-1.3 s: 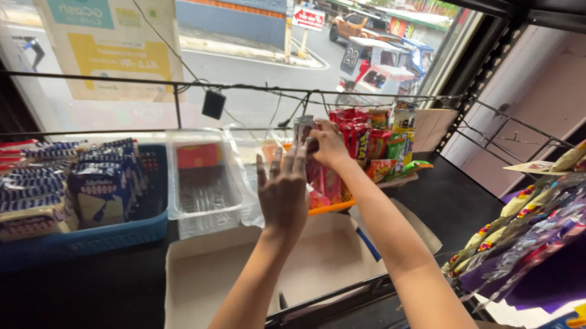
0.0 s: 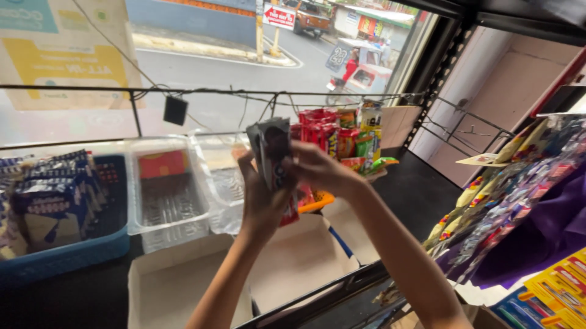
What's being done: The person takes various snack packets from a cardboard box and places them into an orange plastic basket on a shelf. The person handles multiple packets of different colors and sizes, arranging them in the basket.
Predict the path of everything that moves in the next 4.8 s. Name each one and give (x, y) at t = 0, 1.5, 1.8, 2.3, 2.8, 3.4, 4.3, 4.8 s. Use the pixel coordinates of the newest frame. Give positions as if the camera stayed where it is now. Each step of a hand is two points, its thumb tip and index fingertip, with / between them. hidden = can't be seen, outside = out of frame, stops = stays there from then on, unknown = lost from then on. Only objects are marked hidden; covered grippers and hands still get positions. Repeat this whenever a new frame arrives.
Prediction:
red and white Bingo cookie packets: (277, 169) outside outside outside outside outside stops
left hand: (295, 174)/(267, 152) outside outside outside outside (511, 308)/(513, 300) (273, 182)/(270, 162) (279, 182)/(271, 164)
right hand: (285, 168)/(271, 151) outside outside outside outside (505, 310)/(496, 296) (288, 143)/(287, 128) (284, 145)/(283, 131)

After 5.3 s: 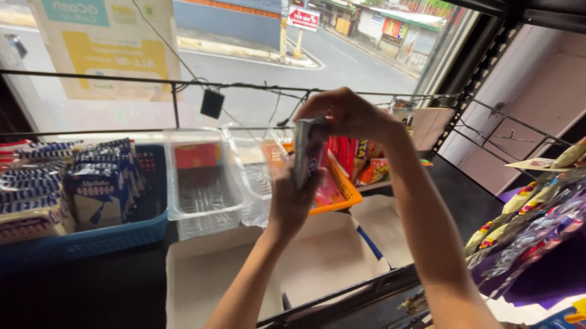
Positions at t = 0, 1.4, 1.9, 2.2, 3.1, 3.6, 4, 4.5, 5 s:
red and white Bingo cookie packets: (309, 154) (545, 255) outside outside outside outside outside outside outside
left hand: (327, 171)/(303, 139) (444, 238)/(439, 204) outside outside outside outside outside outside (358, 189)/(363, 179)
right hand: (312, 147)/(296, 125) (470, 207)/(472, 173) outside outside outside outside outside outside (399, 236)/(391, 229)

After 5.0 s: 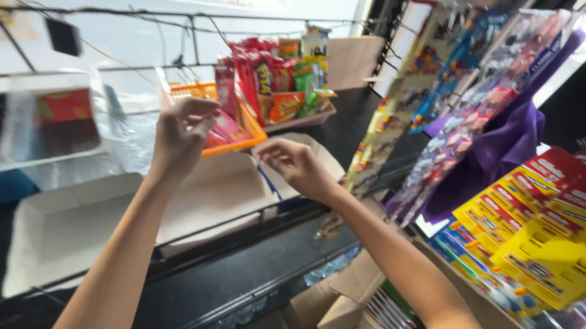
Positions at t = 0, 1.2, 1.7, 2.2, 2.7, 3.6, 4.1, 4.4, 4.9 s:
pink snack packets: (224, 128) (212, 85) (164, 87) (178, 93) (178, 91) (404, 290) (383, 304) (381, 305) (387, 295)
left hand: (214, 118)/(219, 108) (190, 95)/(175, 82) (162, 85)/(159, 83) (160, 90)/(165, 83) (177, 90)/(181, 78) (411, 238)/(409, 229) (382, 284)/(383, 279) (377, 288)/(375, 287) (383, 285)/(381, 286)
right hand: (263, 161)/(258, 156) (218, 72)/(211, 73) (226, 134)/(233, 128) (179, 101)/(197, 88) (194, 130)/(212, 97) (429, 311)/(419, 296) (394, 309)/(391, 303) (395, 310)/(393, 303) (402, 307)/(402, 298)

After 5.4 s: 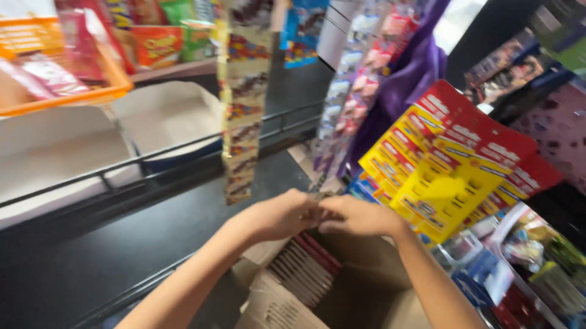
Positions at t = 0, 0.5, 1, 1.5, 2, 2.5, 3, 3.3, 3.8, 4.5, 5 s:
pink snack packets: (46, 77) (46, 77) (80, 96) (29, 41) outside (136, 164) (311, 235) (311, 252) (314, 246) (316, 253) (319, 253)
left hand: (315, 226)/(316, 221) outside outside outside outside (135, 149)/(140, 136) (314, 219)/(305, 197) (310, 241)/(317, 239) (308, 239)/(308, 235) stops
right hand: (322, 231)/(319, 221) (71, 141)/(68, 139) (69, 115)/(83, 82) (25, 33)/(32, 39) outside (169, 184)/(166, 182) (317, 247)/(316, 219) (306, 258)/(314, 258) (323, 257)/(321, 243) (330, 263)/(325, 253) (336, 265)/(338, 261)

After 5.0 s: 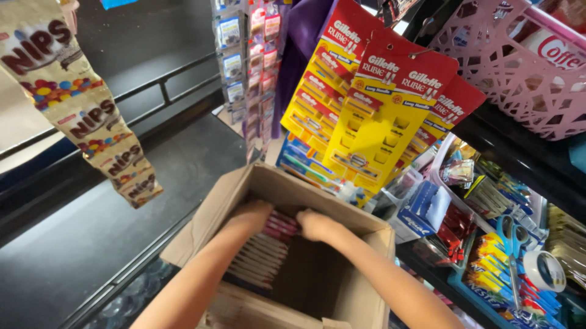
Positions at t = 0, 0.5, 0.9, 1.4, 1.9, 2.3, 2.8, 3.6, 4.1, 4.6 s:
pink snack packets: (282, 222) (262, 224) (262, 224) hidden hidden hidden hidden hidden hidden hidden
pink snack packets: outside outside outside outside outside outside outside (282, 194) (263, 189) (257, 202)
left hand: (266, 210)/(268, 204) (245, 190)/(229, 193) outside unknown
right hand: (302, 230)/(303, 224) (268, 189)/(267, 182) outside outside outside outside outside (296, 215)/(303, 196) (280, 212)/(281, 191) (273, 222)/(270, 194)

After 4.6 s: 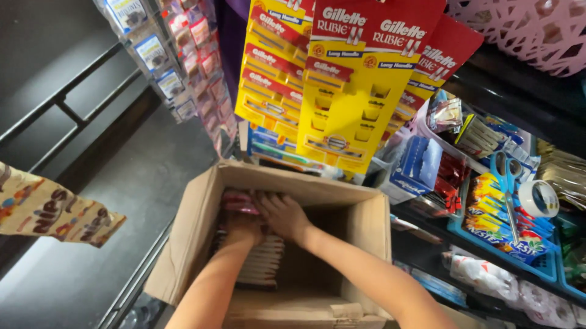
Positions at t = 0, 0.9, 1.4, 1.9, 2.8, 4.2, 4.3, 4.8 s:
pink snack packets: (243, 203) (245, 205) (258, 204) (251, 201) (250, 201) (261, 188) (259, 188) (244, 210)
open cardboard box: (284, 249) (284, 249) (284, 249) (284, 249) (284, 249) (284, 249) (284, 249) (289, 237)
left hand: (270, 229)/(259, 216) (254, 224)/(253, 222) (245, 209)/(246, 205) (262, 230)/(264, 212) (265, 229)/(261, 214) (257, 223)/(267, 188) (257, 212)/(262, 203) (204, 233)/(191, 197)
right hand: (266, 220)/(255, 192) (263, 215)/(253, 203) (284, 213)/(284, 204) (284, 205)/(274, 196) (279, 210)/(263, 199) (288, 204)/(269, 207) (291, 202)/(272, 206) (295, 175)/(284, 157)

